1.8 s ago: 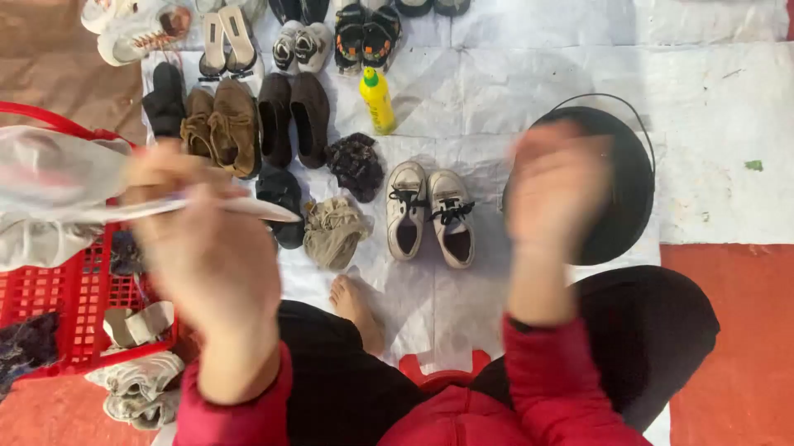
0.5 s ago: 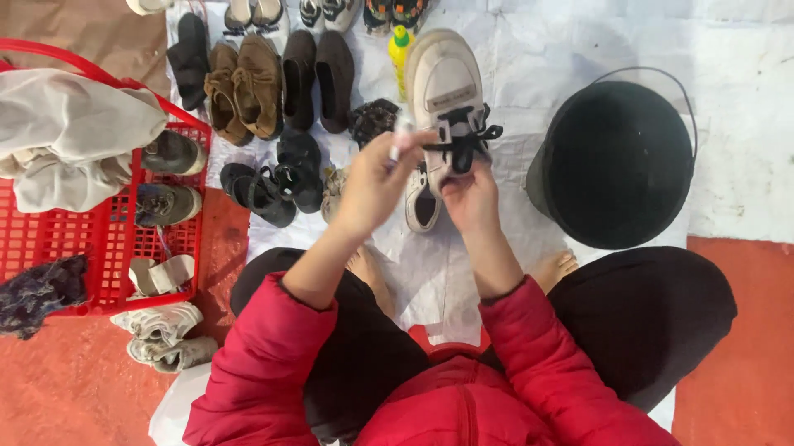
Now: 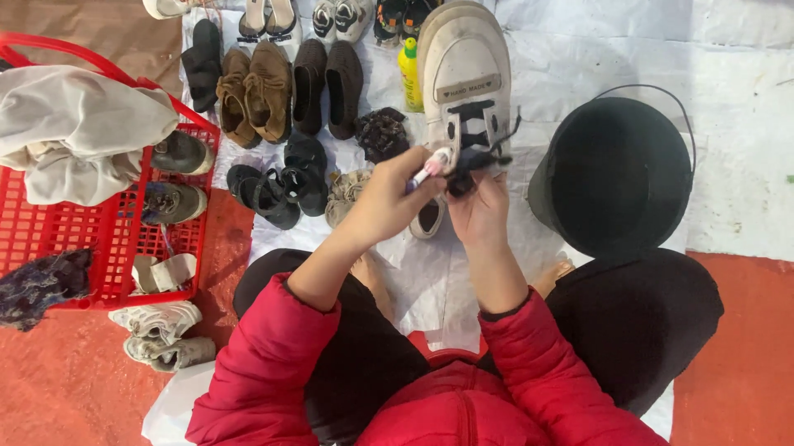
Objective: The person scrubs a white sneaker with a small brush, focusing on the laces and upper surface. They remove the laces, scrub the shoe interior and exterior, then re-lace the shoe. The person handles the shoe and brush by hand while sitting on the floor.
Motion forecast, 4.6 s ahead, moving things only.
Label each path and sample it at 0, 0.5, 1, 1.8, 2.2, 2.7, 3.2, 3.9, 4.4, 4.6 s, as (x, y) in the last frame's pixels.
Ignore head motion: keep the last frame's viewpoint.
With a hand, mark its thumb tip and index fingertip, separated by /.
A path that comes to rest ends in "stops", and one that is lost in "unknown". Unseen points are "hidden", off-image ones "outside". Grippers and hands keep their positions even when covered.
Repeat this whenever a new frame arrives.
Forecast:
white sneaker: (468, 93) (492, 103) (430, 110) (464, 101) (428, 120) (437, 127) (433, 119) (443, 115) (458, 104) (480, 87)
small white and purple brush: (424, 175) (248, 178) (444, 197) (250, 132) (420, 197) (427, 185) (446, 173) (389, 175) (254, 141) (265, 176)
black shoelace: (474, 146) (455, 156) (467, 154) (470, 153) (429, 172) (434, 205) (446, 184) (445, 161) (443, 133) (500, 131)
left hand: (441, 183)/(435, 178) (313, 205)/(314, 198) (441, 196)/(452, 163) (277, 116)/(266, 102) (438, 178)/(449, 168) (435, 176)/(433, 163) (435, 173)/(450, 161) (416, 193)/(423, 177) (204, 93)/(249, 113) (253, 211)/(350, 193)
right hand: (474, 154)/(472, 153) (515, 141)/(507, 126) (507, 170)/(464, 141) (491, 180)/(477, 162) (443, 207)/(443, 186) (420, 219)/(421, 187) (438, 205)/(441, 203) (462, 171)/(451, 166) (495, 164)/(489, 118) (550, 147)/(521, 114)

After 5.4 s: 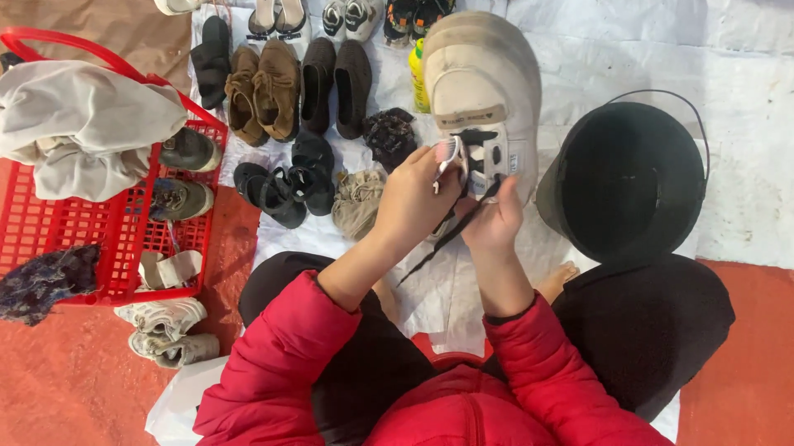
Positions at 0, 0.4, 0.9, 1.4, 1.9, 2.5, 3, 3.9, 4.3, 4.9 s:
white sneaker: (481, 109) (488, 108) (484, 107) (484, 109) (522, 92) (523, 94) (471, 111) (463, 114) (489, 100) (496, 98)
small white and purple brush: (447, 161) (433, 166) (422, 188) (431, 165) (411, 163) (368, 170) (461, 195) (456, 232) (456, 274) (423, 264)
black shoelace: (471, 180) (469, 169) (469, 174) (475, 176) (491, 157) (490, 153) (469, 148) (484, 158) (498, 154) (485, 165)
left hand: (450, 173)/(453, 168) (446, 178)/(454, 174) (447, 181)/(450, 172) (452, 186)/(454, 196) (424, 174)/(446, 187) (363, 178)/(363, 171) (459, 181)/(468, 169) (448, 240)/(477, 225) (446, 261)/(471, 262) (420, 269)/(430, 263)
right hand: (514, 180)/(482, 145) (518, 178)/(484, 142) (529, 159)/(492, 123) (535, 161)/(497, 125) (562, 147)/(539, 116) (567, 138)/(549, 110) (488, 179)/(482, 184) (519, 162)/(488, 191) (556, 150)/(517, 116) (553, 135)/(520, 104)

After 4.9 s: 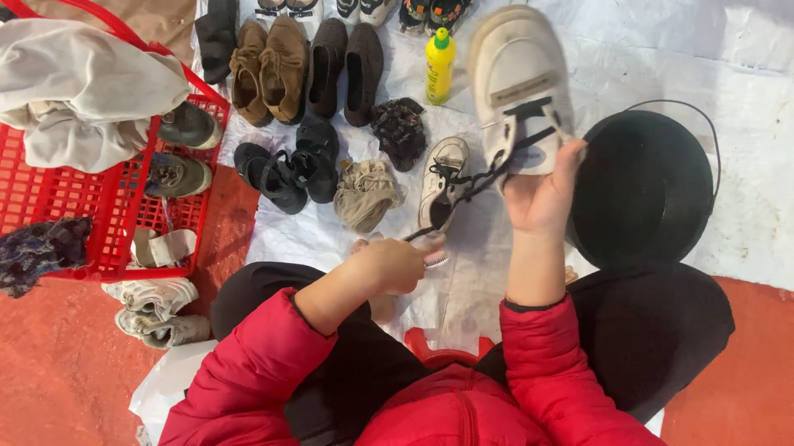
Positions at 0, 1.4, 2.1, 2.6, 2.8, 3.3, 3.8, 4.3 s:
white sneaker: (521, 93) (538, 93) (467, 130) (479, 144) (474, 139) (485, 141) (486, 142) (477, 147)
small white and purple brush: (428, 258) (465, 285) (442, 193) (421, 172) (427, 137) (426, 156) (450, 163) (422, 118)
black shoelace: (499, 161) (524, 166) (456, 212) (453, 211) (454, 191) (469, 167) (469, 172) (449, 156)
left hand: (424, 263)/(435, 257) (491, 290)/(517, 281) (461, 159)/(481, 140) (451, 159)/(454, 159) (444, 139)/(448, 130) (454, 146)/(474, 110) (459, 155)/(473, 141) (449, 142)/(442, 134)
right hand: (577, 135)/(545, 101) (575, 161)/(553, 119) (506, 162)/(455, 154) (508, 163)/(466, 140) (499, 161)/(462, 143) (509, 162)/(474, 159) (499, 159)/(468, 151) (497, 156)/(471, 150)

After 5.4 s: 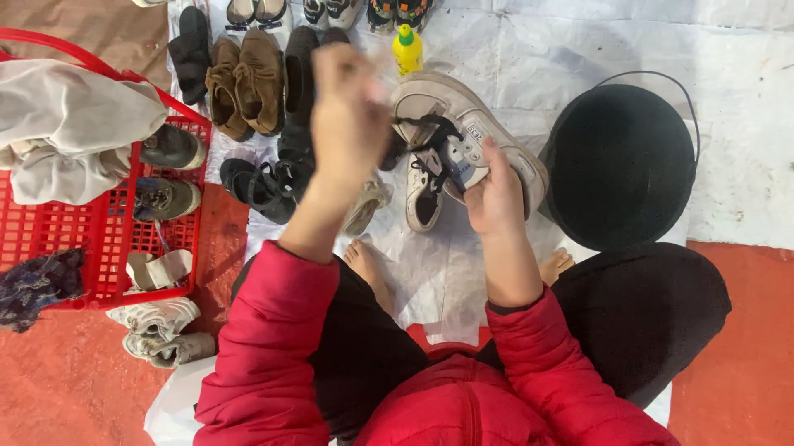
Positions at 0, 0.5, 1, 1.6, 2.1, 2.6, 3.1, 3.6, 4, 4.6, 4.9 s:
white sneaker: (468, 136) (456, 134) (456, 109) (453, 116) (450, 121) (487, 95) (490, 86) (493, 85) (522, 82) (536, 78) (503, 88)
small white and purple brush: (370, 94) (341, 78) (405, 153) (406, 150) (403, 149) (416, 132) (418, 180) (388, 159) (357, 147) (328, 171) (411, 137)
black shoelace: (432, 134) (427, 136) (468, 122) (464, 126) (462, 131) (479, 123) (478, 124) (476, 125) (494, 123) (504, 117) (485, 124)
left hand: (358, 105)/(382, 47) (375, 66)/(382, 67) (441, 138)/(451, 138) (455, 140)/(445, 149) (451, 146)/(440, 154) (442, 133)/(438, 136) (441, 135)/(439, 135) (403, 111)/(428, 138) (391, 157)/(437, 117) (373, 163)/(385, 181) (439, 140)/(447, 111)
right hand: (488, 137)/(466, 137) (495, 134)/(468, 127) (525, 137)/(486, 116) (525, 134)/(485, 120) (523, 140)/(482, 123) (542, 135)/(511, 113) (535, 142)/(513, 111) (545, 134)/(528, 107) (567, 136)/(547, 102) (577, 132)/(564, 98) (545, 141)/(545, 95)

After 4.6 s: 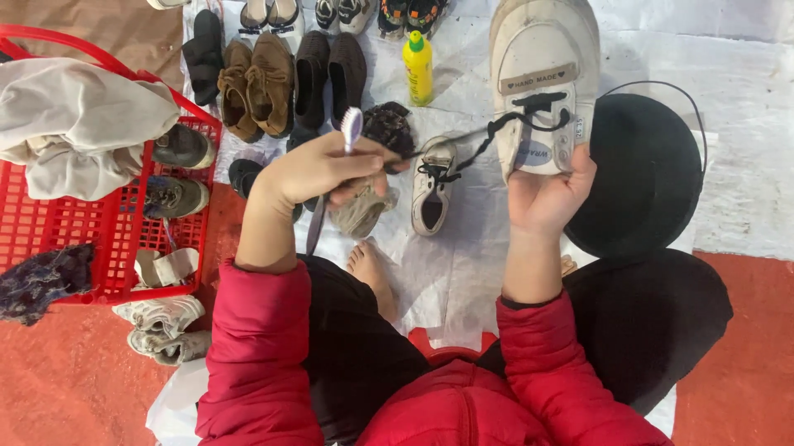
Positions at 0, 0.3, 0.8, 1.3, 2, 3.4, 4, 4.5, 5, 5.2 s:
white sneaker: (543, 84) (510, 93) (511, 93) (518, 93) (565, 77) (511, 100) (544, 86) (561, 84) (554, 85) (552, 82)
small white and purple brush: (336, 171) (418, 140) (437, 142) (451, 173) (464, 298) (455, 186) (464, 260) (472, 270) (470, 268) (461, 239)
black shoelace: (511, 121) (492, 128) (495, 131) (493, 130) (551, 142) (489, 153) (521, 148) (536, 153) (531, 171) (532, 159)
left hand: (381, 163)/(392, 182) (446, 143)/(455, 114) (478, 157)/(463, 120) (468, 176)/(460, 167) (481, 318)/(459, 311) (462, 205)/(482, 159) (503, 252)/(533, 245) (487, 272)/(534, 257) (493, 295)/(496, 317) (493, 245)/(509, 250)
right hand: (583, 137)/(570, 105) (551, 146)/(552, 101) (541, 148)/(539, 108) (540, 148)/(525, 117) (588, 138)/(580, 113) (524, 174)/(498, 152) (559, 169)/(537, 136) (576, 172)/(559, 134) (570, 164)/(563, 125) (567, 168)/(552, 129)

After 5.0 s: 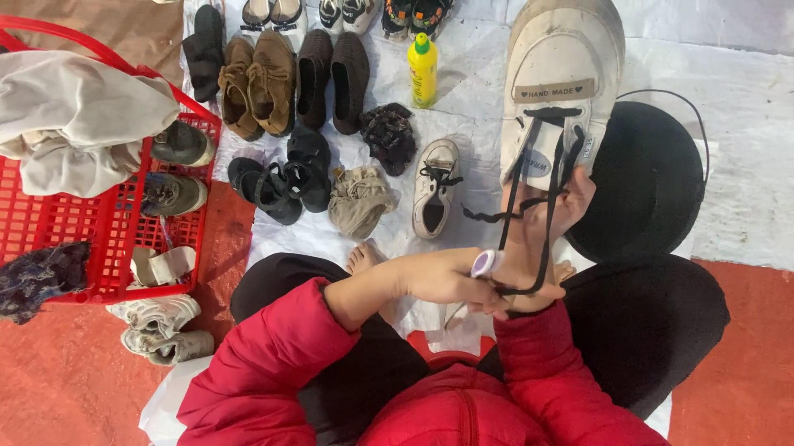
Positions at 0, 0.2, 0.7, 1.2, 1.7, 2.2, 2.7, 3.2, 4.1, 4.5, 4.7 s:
white sneaker: (562, 93) (560, 90) (517, 100) (513, 100) (498, 104) (509, 99) (486, 106) (478, 104) (506, 99) stops
small white and purple brush: (476, 275) (466, 245) (457, 174) (432, 160) (421, 185) (440, 209) (428, 183) (437, 194) (429, 222) (326, 114) (318, 145)
black shoelace: (540, 180) (539, 167) (495, 174) (490, 174) (486, 167) (501, 165) (480, 147) (481, 152) (503, 150) (489, 128) (481, 123)
left hand: (500, 303)/(502, 325) (498, 251)/(514, 257) (466, 171)/(467, 124) (461, 167)/(459, 137) (458, 172)/(469, 140) (494, 237)/(474, 223) (475, 188)/(473, 152) (457, 200)/(479, 177) (433, 223)/(474, 214) (365, 107)/(364, 113) (298, 86)/(305, 98)
right hand: (576, 172)/(570, 132) (573, 176)/(559, 137) (542, 183)/(525, 138) (536, 187)/(518, 142) (518, 184)/(503, 143) (526, 179)/(502, 160) (526, 175)/(503, 138) (538, 156)/(508, 124) (578, 139)/(541, 111) (563, 131)/(533, 106) (572, 133)/(546, 101)

